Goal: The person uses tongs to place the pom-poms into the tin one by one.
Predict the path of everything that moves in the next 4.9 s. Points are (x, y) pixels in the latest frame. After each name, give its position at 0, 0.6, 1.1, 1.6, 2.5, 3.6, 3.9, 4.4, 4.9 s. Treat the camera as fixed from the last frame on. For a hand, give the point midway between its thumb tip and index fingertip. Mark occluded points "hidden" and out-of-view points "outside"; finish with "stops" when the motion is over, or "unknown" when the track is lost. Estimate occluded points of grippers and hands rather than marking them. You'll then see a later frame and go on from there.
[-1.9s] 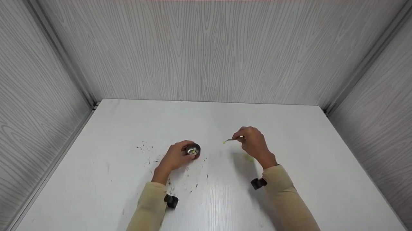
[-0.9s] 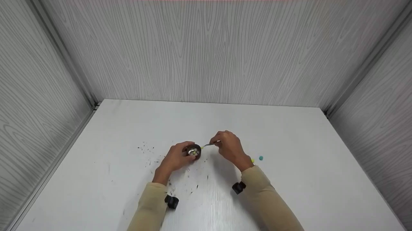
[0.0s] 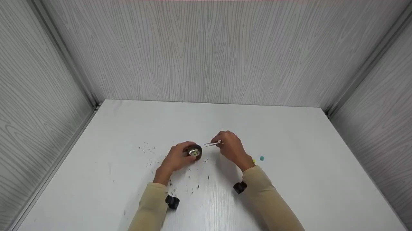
metal tweezers (tongs): (213, 144) (242, 143) (251, 147) (249, 150) (247, 148) (217, 143) (212, 144) (208, 145) (208, 145)
tiny white pom-pom: (238, 154) (238, 154) (238, 154) (238, 154) (238, 152) (208, 148) (203, 148) (200, 148) hidden
right hand: (213, 141) (240, 141) (249, 145) (247, 147) (246, 145) (216, 140) (211, 141) stops

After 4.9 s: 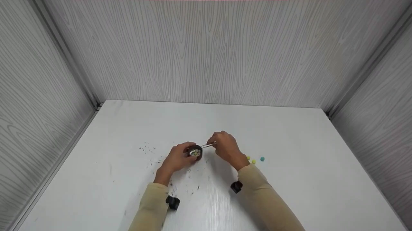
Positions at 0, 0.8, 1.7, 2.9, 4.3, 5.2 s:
metal tweezers (tongs): (209, 145) (236, 144) (258, 151) (257, 154) (243, 146) (230, 144)
yellow pom-pom: (248, 158) (248, 158) (248, 158) (247, 158) (233, 149) (220, 148)
right hand: (208, 141) (235, 141) (256, 149) (255, 152) (240, 143) (228, 141)

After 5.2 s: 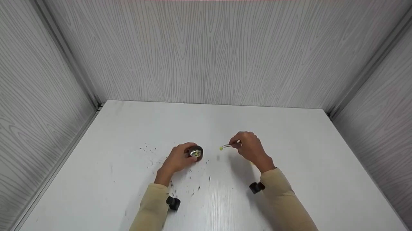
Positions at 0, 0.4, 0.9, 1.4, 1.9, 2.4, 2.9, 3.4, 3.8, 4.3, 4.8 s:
metal tweezers (tongs): (231, 145) (227, 144) (222, 145) (217, 145) (210, 146) (206, 147) (205, 147) (216, 145) (236, 145) (257, 148) (266, 156)
yellow pom-pom: (221, 148) (217, 148) (212, 148) (206, 149) (200, 150) (197, 152) (193, 155) stops
right hand: (229, 142) (225, 142) (220, 142) (214, 142) (207, 143) (202, 144) (202, 144) (213, 142) (233, 142) (253, 147) (264, 154)

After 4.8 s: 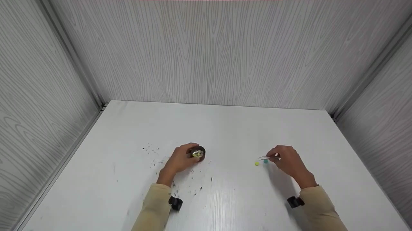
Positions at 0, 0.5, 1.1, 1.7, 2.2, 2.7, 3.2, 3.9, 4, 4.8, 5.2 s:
metal tweezers (tongs): (268, 157) (270, 160) (269, 160) (264, 156) (257, 153) (248, 151) (237, 148) (220, 147) (218, 147) (209, 148) (206, 148)
yellow pom-pom: (257, 164) (257, 164) (256, 163) (252, 160) (245, 156) (236, 155) (225, 153) (210, 151) (208, 151) (199, 152) (197, 152)
right hand: (266, 155) (267, 158) (266, 158) (261, 154) (253, 151) (245, 148) (233, 146) (218, 144) (215, 144) (206, 144) (204, 144)

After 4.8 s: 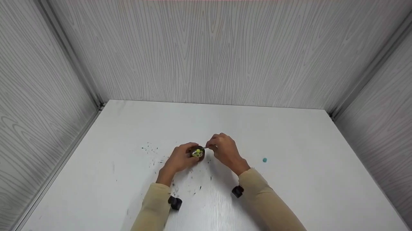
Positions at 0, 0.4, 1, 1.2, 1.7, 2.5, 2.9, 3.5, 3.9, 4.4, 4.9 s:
metal tweezers (tongs): (208, 147) (206, 148) (209, 145) (216, 144) (239, 144) (265, 151) (272, 153) (274, 155) (274, 155) (273, 155) (264, 152)
blue pom-pom: (265, 160) (265, 160) (265, 160) (265, 160) (265, 160) (265, 160) (265, 160) (265, 160) (265, 160) (263, 160) (253, 156)
right hand: (205, 143) (203, 143) (208, 142) (213, 141) (236, 142) (262, 149) (268, 151) (272, 152) (272, 153) (271, 153) (261, 150)

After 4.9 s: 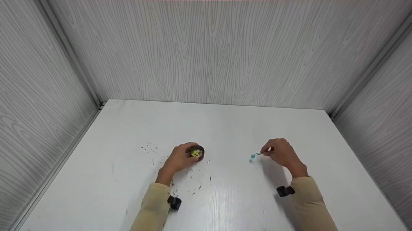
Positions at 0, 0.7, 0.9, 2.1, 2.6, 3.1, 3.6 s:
metal tweezers (tongs): (263, 152) (232, 145) (227, 145) (207, 148) (206, 149) (216, 145) (254, 139)
blue pom-pom: (252, 156) (221, 150) (217, 150) (198, 152) stops
right hand: (260, 150) (229, 143) (224, 143) (203, 145) (203, 146) (213, 142) (251, 138)

